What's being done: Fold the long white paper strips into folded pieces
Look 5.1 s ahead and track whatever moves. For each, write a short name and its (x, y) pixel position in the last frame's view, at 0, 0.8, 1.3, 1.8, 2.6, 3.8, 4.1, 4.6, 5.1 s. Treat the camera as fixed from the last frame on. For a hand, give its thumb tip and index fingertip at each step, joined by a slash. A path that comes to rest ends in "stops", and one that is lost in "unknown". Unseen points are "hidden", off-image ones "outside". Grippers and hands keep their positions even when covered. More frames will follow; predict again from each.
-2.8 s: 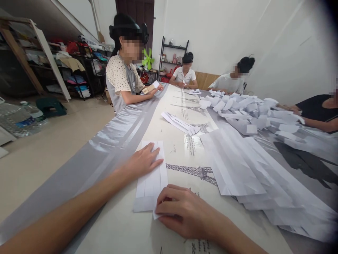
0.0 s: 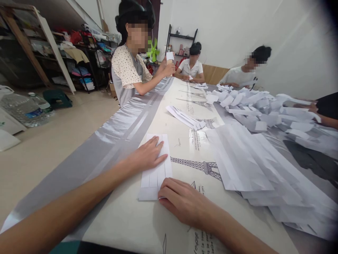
long white folded paper strip: (164, 167) (165, 166) (165, 166) (164, 166) (181, 152) (179, 151) stops
long white folded paper strip: (150, 170) (150, 170) (150, 170) (150, 170) (150, 170) (150, 170) (150, 170) (153, 160) (153, 159)
left hand: (166, 155)/(163, 143) (166, 155)/(163, 144) (166, 155)/(164, 144) (166, 155)/(163, 146) (174, 175)/(172, 177) (175, 173)/(172, 179) (179, 178)/(172, 178) (177, 172)/(168, 175) (178, 172)/(167, 176)
right hand: (163, 198)/(163, 203) (162, 199)/(162, 204) (162, 199)/(161, 203) (162, 196)/(162, 203) (178, 172)/(176, 178) (186, 175)/(193, 180) (187, 174)/(190, 181) (186, 171)/(197, 179) (189, 174)/(197, 180)

